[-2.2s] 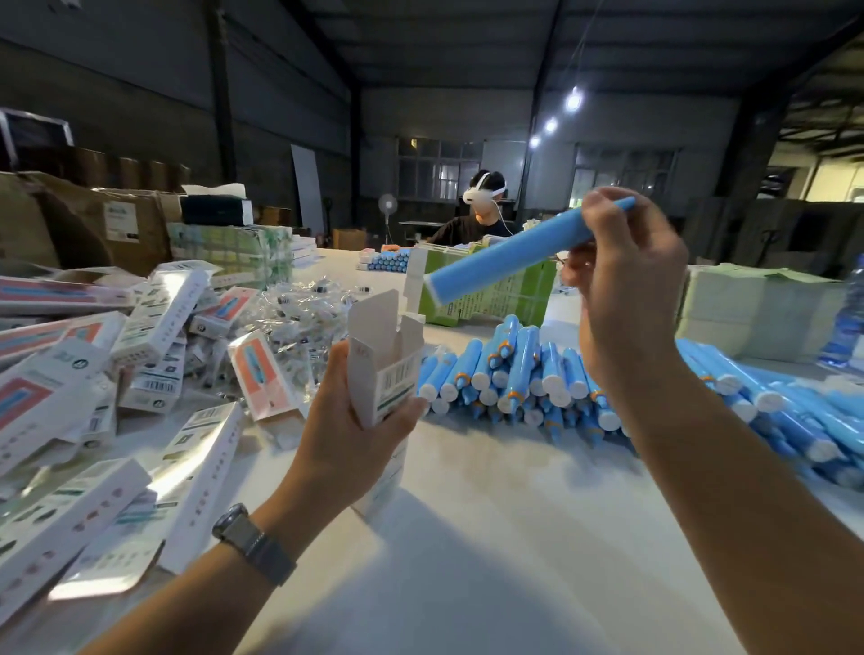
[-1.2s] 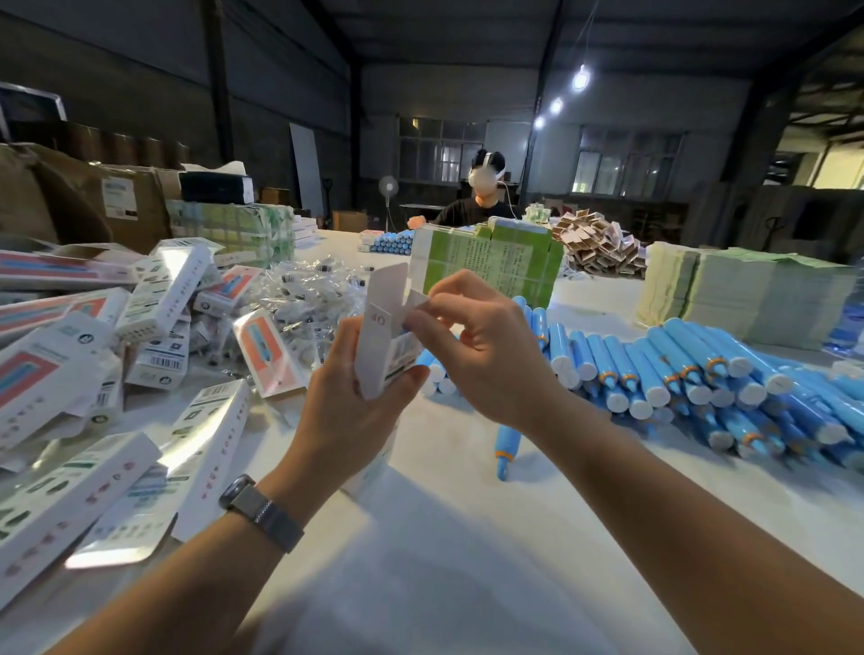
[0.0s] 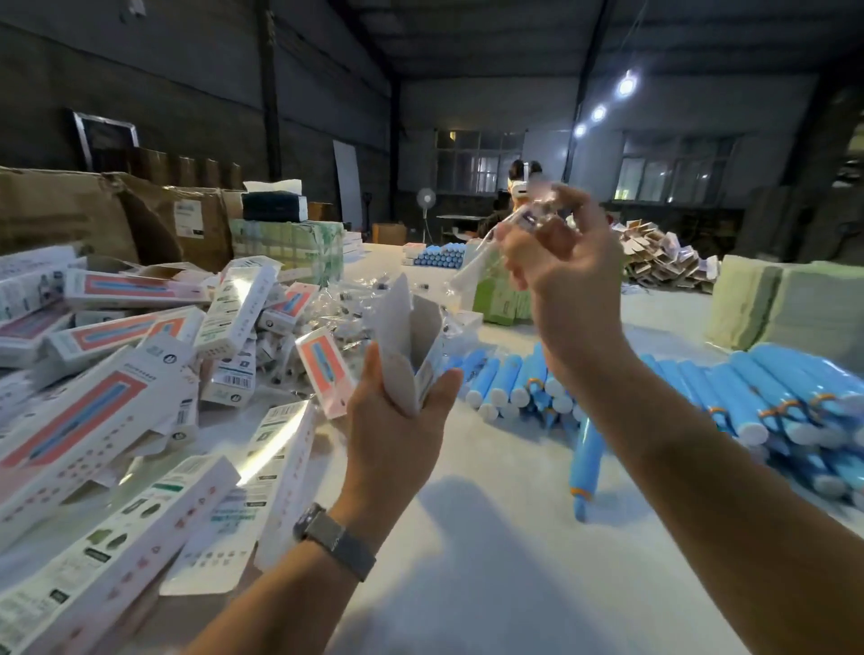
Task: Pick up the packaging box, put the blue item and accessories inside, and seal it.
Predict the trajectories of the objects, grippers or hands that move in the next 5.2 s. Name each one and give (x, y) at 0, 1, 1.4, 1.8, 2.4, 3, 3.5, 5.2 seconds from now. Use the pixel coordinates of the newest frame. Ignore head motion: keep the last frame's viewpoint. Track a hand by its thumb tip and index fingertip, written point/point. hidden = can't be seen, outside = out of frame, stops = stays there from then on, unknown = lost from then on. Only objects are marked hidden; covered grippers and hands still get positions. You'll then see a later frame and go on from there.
white and pink toothbrush box: (409, 371) (508, 463) (510, 458) (523, 470) (526, 468) (535, 470) (540, 473) hidden
left hand: (457, 369)/(418, 340) (522, 396)/(477, 343) (515, 397)/(495, 337) (521, 401)/(524, 361) (510, 384)/(502, 345) (531, 406)/(537, 346) (541, 408)/(558, 344) unknown
right hand: (502, 226)/(522, 198) (528, 382)/(518, 329) (534, 396)/(526, 342) (539, 382)/(526, 377) (551, 378)/(556, 376) (548, 359)/(539, 363) (547, 362)/(541, 366) unknown

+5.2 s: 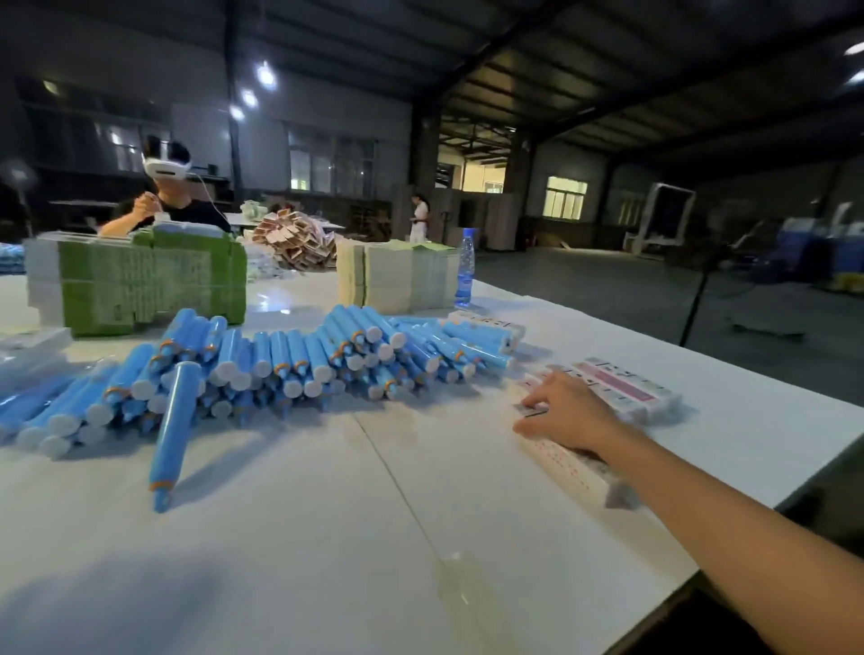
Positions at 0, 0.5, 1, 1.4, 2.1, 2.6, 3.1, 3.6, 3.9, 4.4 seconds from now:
blue toothbrush handle: (175, 429) (175, 429) (175, 429) (175, 429) (175, 429) (175, 429) (168, 431) (30, 262) outside hidden

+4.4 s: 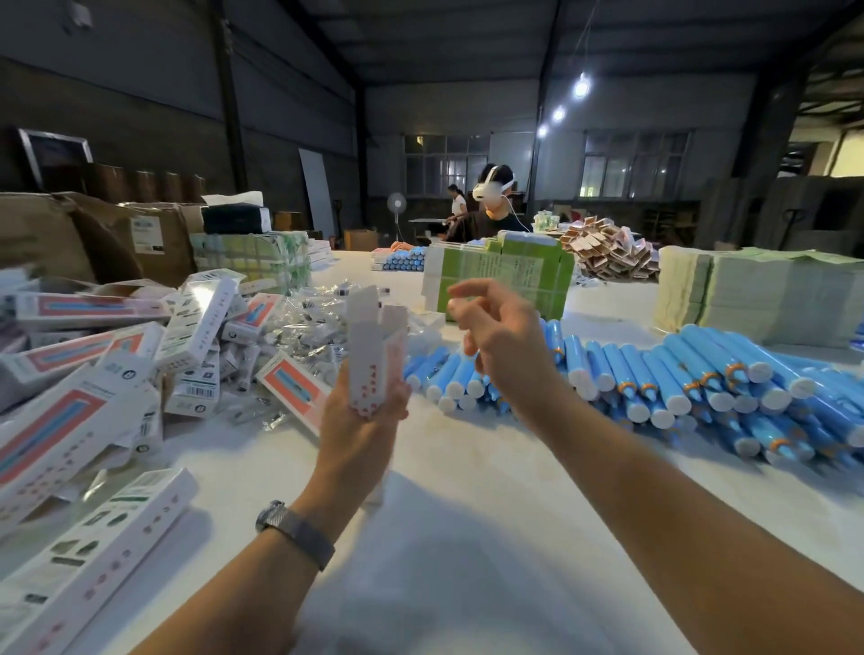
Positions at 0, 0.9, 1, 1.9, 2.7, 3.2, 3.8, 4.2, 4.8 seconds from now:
white and pink toothbrush box: (375, 378) (316, 347) (323, 345) (439, 388) (438, 419) (440, 428) (441, 437) (449, 439) (455, 437)
brush head in clear wrapper: hidden hidden (381, 320) (497, 290) hidden hidden hidden hidden hidden
left hand: (405, 382)/(393, 361) (365, 363)/(337, 346) (382, 360)/(349, 341) (443, 397)/(453, 365) (442, 390)/(463, 372) (427, 378)/(417, 326) (429, 382)/(429, 345) (435, 386)/(428, 343) (446, 388)/(448, 330)
right hand: (450, 302)/(442, 296) (355, 355)/(369, 312) (372, 355)/(386, 312) (470, 316)/(495, 245) (450, 347)/(438, 315) (452, 354)/(456, 322) (452, 351)/(461, 311) (449, 356)/(439, 335) (467, 345)/(454, 340)

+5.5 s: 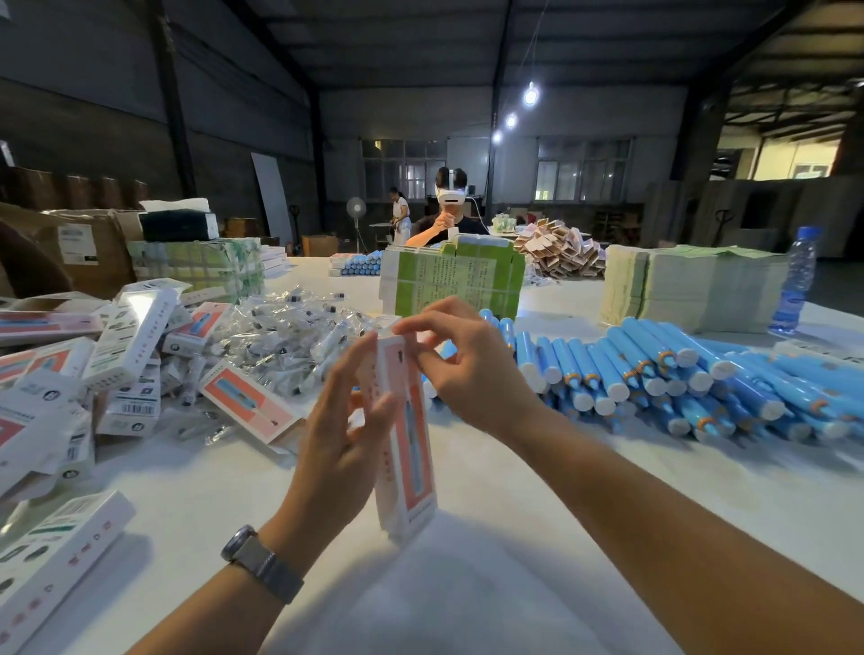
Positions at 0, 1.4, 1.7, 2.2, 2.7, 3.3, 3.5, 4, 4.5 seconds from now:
white and pink toothbrush box: (404, 435) outside hidden hidden hidden hidden hidden hidden hidden
white and pink toothbrush box: (250, 404) (250, 404) (250, 404) (235, 393) (325, 385) (317, 407) (319, 408) (325, 409) (342, 394)
blue toothbrush handle: hidden hidden hidden hidden hidden (437, 355) (438, 355) (473, 323) (441, 265)
left hand: (395, 393)/(384, 339) (376, 430)/(397, 420) (348, 436)/(350, 443) (267, 439)/(305, 399) (393, 366)/(312, 334) (337, 353)/(290, 331) (339, 357)/(292, 338) (349, 365)/(303, 341) (369, 379)/(313, 347)
right hand: (413, 342)/(393, 329) (538, 402)/(528, 400) (312, 375)/(301, 370) (346, 372)/(329, 368) (425, 378)/(416, 356) (444, 378)/(441, 367) (450, 386)/(442, 382) (451, 336)/(460, 350) (490, 182)/(528, 182)

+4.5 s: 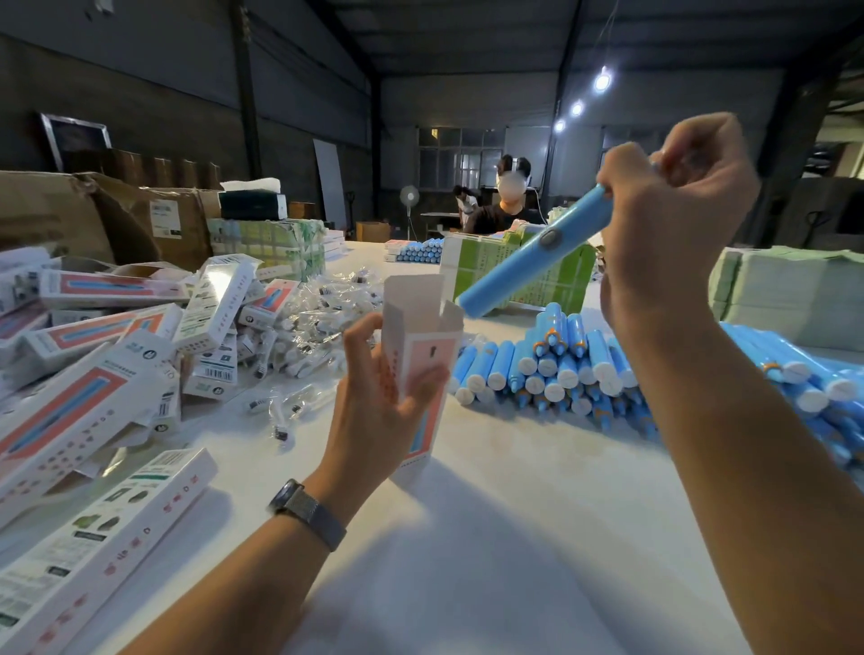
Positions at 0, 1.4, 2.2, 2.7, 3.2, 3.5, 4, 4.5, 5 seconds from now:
white and pink toothbrush box: (419, 378) (388, 357) (324, 343) (417, 389) (404, 394) (425, 413) (436, 419) (443, 426) (446, 428)
blue toothbrush handle: (540, 250) (410, 312) hidden hidden hidden hidden hidden hidden hidden
brush head in clear wrapper: hidden hidden (401, 385) (418, 263) hidden hidden hidden hidden hidden
left hand: (448, 365)/(395, 328) (415, 365)/(371, 318) (343, 333)/(295, 308) (437, 360)/(383, 324) (424, 353)/(366, 301) (433, 361)/(405, 315) (444, 373)/(430, 329) (449, 371)/(419, 325) (450, 373)/(434, 325)
right hand: (607, 159)/(658, 159) (401, 310)/(403, 297) (412, 378)/(396, 375) (409, 255)/(412, 234) (403, 314)/(391, 310) (442, 346)/(437, 298) (450, 343)/(442, 337) (455, 340)/(453, 297) (451, 336)/(457, 328)

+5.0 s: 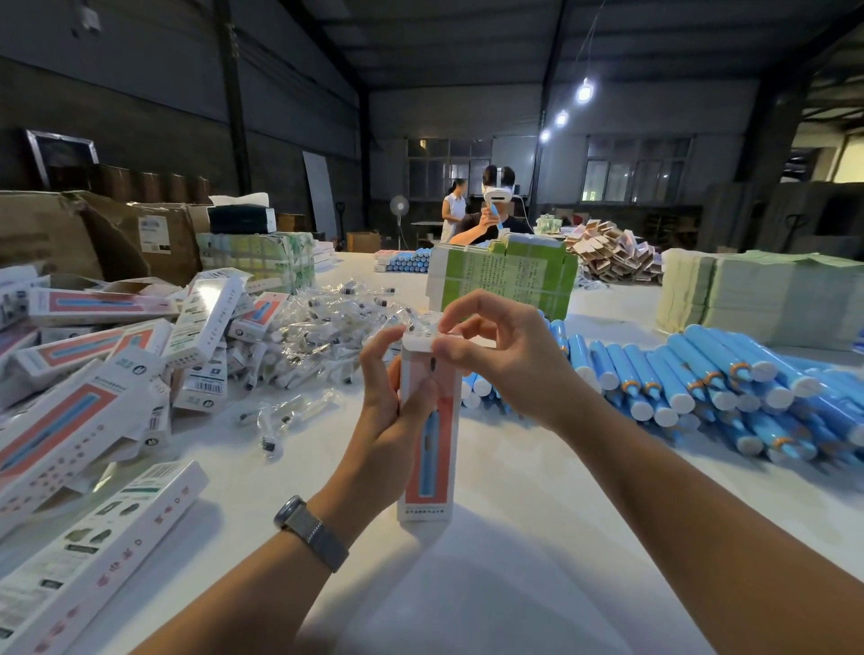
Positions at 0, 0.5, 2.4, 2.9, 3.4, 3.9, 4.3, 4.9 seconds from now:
white and pink toothbrush box: (428, 432) (429, 437) (465, 416) outside outside hidden hidden hidden
white and pink toothbrush box: (95, 547) (95, 547) (95, 547) (95, 547) (95, 547) (95, 547) (95, 547) (61, 574)
left hand: (431, 379)/(414, 334) (407, 359)/(406, 340) (435, 384)/(419, 311) unknown
right hand: (431, 343)/(436, 336) (428, 353)/(423, 344) (446, 364)/(454, 318) outside outside (405, 365)/(394, 350) (379, 385)/(364, 371) (382, 398)/(361, 385)

